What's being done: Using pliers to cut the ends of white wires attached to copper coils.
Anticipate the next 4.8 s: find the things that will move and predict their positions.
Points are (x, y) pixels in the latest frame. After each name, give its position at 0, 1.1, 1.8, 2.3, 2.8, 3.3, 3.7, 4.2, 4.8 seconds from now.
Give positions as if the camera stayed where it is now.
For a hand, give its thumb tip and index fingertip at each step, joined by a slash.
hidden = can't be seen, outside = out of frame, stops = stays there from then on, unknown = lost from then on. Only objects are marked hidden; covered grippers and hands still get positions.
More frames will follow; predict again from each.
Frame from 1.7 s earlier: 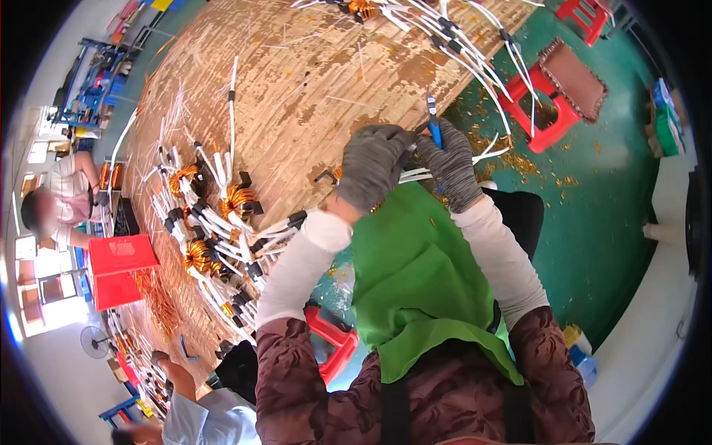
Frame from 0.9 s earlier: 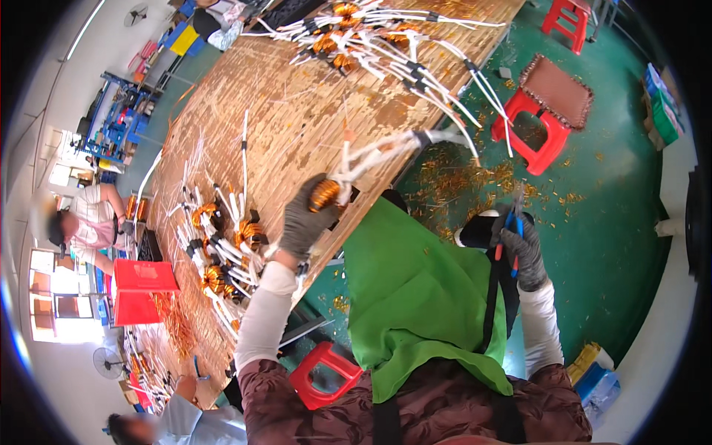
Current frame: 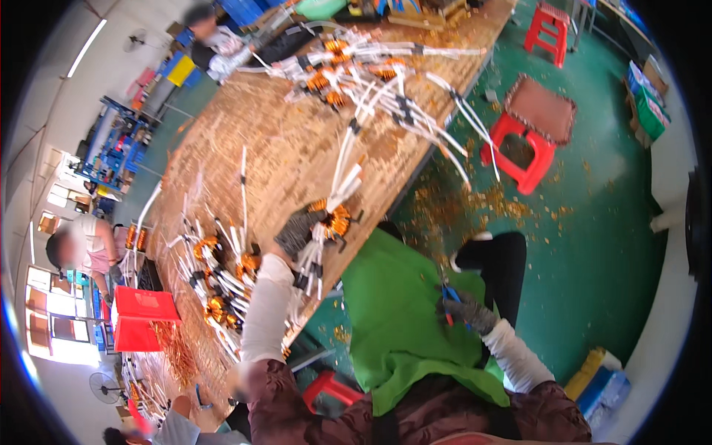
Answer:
blue-handled cutting pliers: (447, 294) (454, 297) (451, 294) (405, 210) (397, 201) (378, 218) (391, 226) (419, 216) (394, 212)
copper coil with white wires: (333, 218) (310, 208) (325, 231) (334, 235) (330, 237) (319, 225) (320, 226) (321, 226) (332, 238)
left hand: (325, 210)/(332, 206) (288, 235)/(285, 221) (351, 189)/(354, 182) (365, 194)/(369, 191) (362, 198)/(366, 191) (362, 192)/(364, 186) (385, 212)/(369, 203) (386, 205)/(366, 191) (362, 198)/(368, 193)
right hand: (447, 304)/(441, 293) (450, 307)/(450, 293) (446, 310)/(449, 291) (413, 221)/(409, 194) (406, 208)/(391, 180) (377, 233)/(376, 226) (392, 237)/(386, 232) (413, 228)/(411, 215) (406, 230)/(406, 199)

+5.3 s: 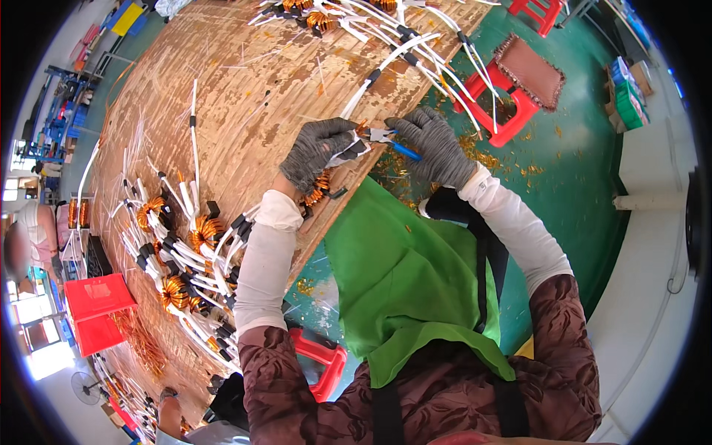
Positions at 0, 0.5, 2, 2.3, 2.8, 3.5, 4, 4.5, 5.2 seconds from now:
blue-handled cutting pliers: (394, 144) (368, 165) (386, 164) (389, 166) (390, 152) (400, 130) (438, 225) stops
copper coil with white wires: (314, 186) (307, 184) (295, 174) (294, 174) (288, 175) (307, 171) (301, 188) (264, 159) outside
left hand: (355, 134)/(361, 131) (346, 129)/(347, 120) (358, 147)/(361, 137) (378, 154)/(364, 145) (351, 145)/(349, 132) (373, 144)/(367, 134) (320, 210)/(297, 150) (318, 189)/(308, 89) (395, 124)/(399, 97)
right hand: (410, 158)/(394, 122) (378, 171)/(381, 143) (392, 181)/(371, 175) (395, 187)/(383, 172) (389, 158)/(379, 153) (390, 139)/(387, 132) (434, 222)/(433, 220) stops

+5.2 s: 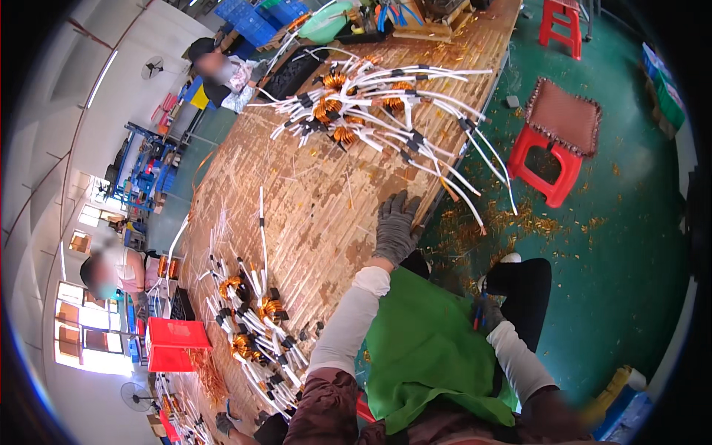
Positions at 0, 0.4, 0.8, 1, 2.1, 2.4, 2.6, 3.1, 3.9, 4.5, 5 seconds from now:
blue-handled cutting pliers: (479, 308) (476, 310) (476, 310) (475, 309) (480, 310) (480, 313) (476, 309) (479, 311) (481, 302) (478, 303) (461, 266)
copper coil with white wires: (270, 309) (270, 309) (270, 309) (270, 309) (270, 309) (270, 309) (281, 289) (293, 295) (314, 236) (314, 244) (335, 239)
left hand: (418, 225)/(418, 199) (414, 230)/(412, 204) (412, 229)/(412, 204) (416, 235)/(415, 210) (435, 296)/(427, 293) (323, 286)/(309, 274) (294, 291)/(270, 275) (298, 277)/(271, 276) (379, 235)/(382, 224) (393, 239)/(392, 234) (417, 234)/(423, 226)
right hand: (478, 298)/(478, 301) (475, 295)/(474, 299) (475, 295)/(474, 297) (476, 294)/(475, 297) (480, 292)/(478, 296) (480, 296)/(480, 299) (477, 294)/(477, 296) (480, 294)/(478, 298) (477, 302)/(476, 301) (473, 311)/(476, 298) (456, 285)/(465, 256)

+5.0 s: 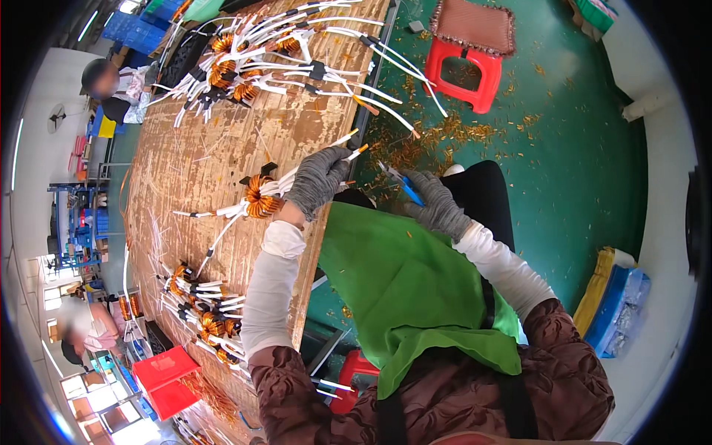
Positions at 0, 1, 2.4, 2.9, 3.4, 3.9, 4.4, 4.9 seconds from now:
blue-handled cutting pliers: (405, 185) (380, 177) (435, 191) (393, 185) (386, 191) (383, 190) (377, 182) (376, 168)
left hand: (347, 164)/(351, 154) (349, 167)/(352, 160) (361, 170)/(355, 157) (346, 151)/(341, 146) (339, 153)/(336, 148) (340, 155)/(336, 149) (351, 165)/(348, 160) (341, 164)/(344, 164)
right hand: (407, 205)/(406, 173) (386, 201)/(375, 176) (433, 207)/(432, 190) (396, 205)/(395, 173) (387, 213)/(379, 186) (385, 210)/(377, 185) (390, 198)/(378, 179) (384, 173)/(367, 147)

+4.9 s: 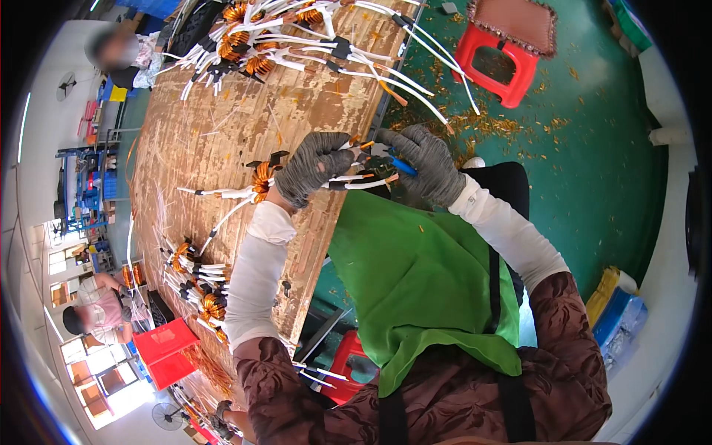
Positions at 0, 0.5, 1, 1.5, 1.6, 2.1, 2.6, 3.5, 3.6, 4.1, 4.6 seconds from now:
blue-handled cutting pliers: (395, 160) (407, 181) (425, 163) (395, 162) (386, 169) (396, 162) (427, 162) (393, 210) (386, 212) (410, 199) (368, 172)
copper coil with white wires: (265, 181) (269, 182) (266, 189) (267, 189) (264, 192) (261, 191) (263, 190) (263, 190) (263, 190) (265, 191) (263, 198)
left hand: (357, 154)/(360, 152) (398, 168)/(374, 158) (360, 152)/(362, 147) (360, 151)/(362, 149) (358, 153)/(360, 149) (356, 162)/(361, 154) (400, 177)/(379, 166) (348, 190)/(344, 174) (349, 191)/(345, 179) (344, 182)/(337, 175) (326, 176)/(331, 171)
right hand: (402, 166)/(386, 136) (409, 202)/(403, 187) (432, 183)/(426, 148) (404, 170)/(395, 138) (401, 187)/(386, 165) (398, 170)/(386, 141) (423, 189)/(416, 171) (397, 222)/(394, 188) (390, 220)/(386, 186) (411, 211)/(407, 180) (387, 184)/(366, 149)

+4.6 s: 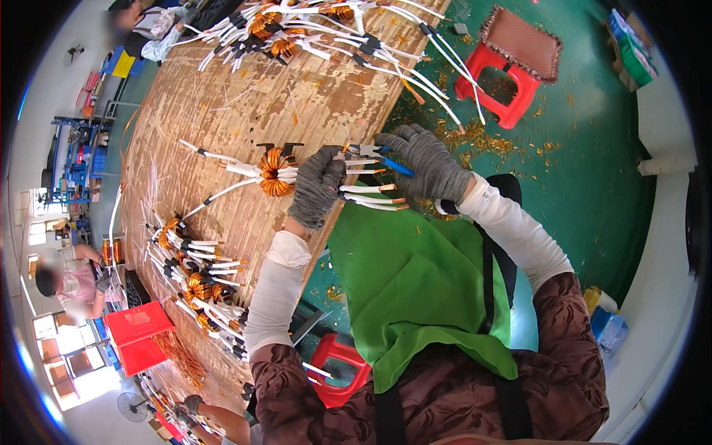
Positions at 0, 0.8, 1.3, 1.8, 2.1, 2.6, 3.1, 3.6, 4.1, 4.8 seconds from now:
blue-handled cutting pliers: (385, 160) (388, 166) (397, 181) (414, 195) (460, 193) (404, 194) (398, 187) (396, 186) (406, 183) (438, 181)
copper coil with white wires: (276, 172) (284, 177) (287, 179) (288, 174) (283, 178) (284, 175) (286, 171) (290, 173) (296, 178) (294, 178)
left hand: (344, 159)/(348, 156) (354, 178)/(359, 172) (375, 179)/(372, 175) (393, 185)/(369, 181) (374, 189)/(371, 171) (370, 174)/(366, 168) (372, 169)/(369, 163) (370, 162)/(368, 160) (383, 167)/(378, 165) (385, 171)/(383, 169)
right hand: (401, 174)/(386, 139) (397, 167)/(372, 136) (407, 197)/(388, 176) (412, 215)/(401, 195) (457, 210)/(450, 199) (412, 212)/(408, 174) (401, 206)/(401, 163) (401, 208)/(392, 179) (407, 196)/(400, 168) (442, 192)/(438, 162)

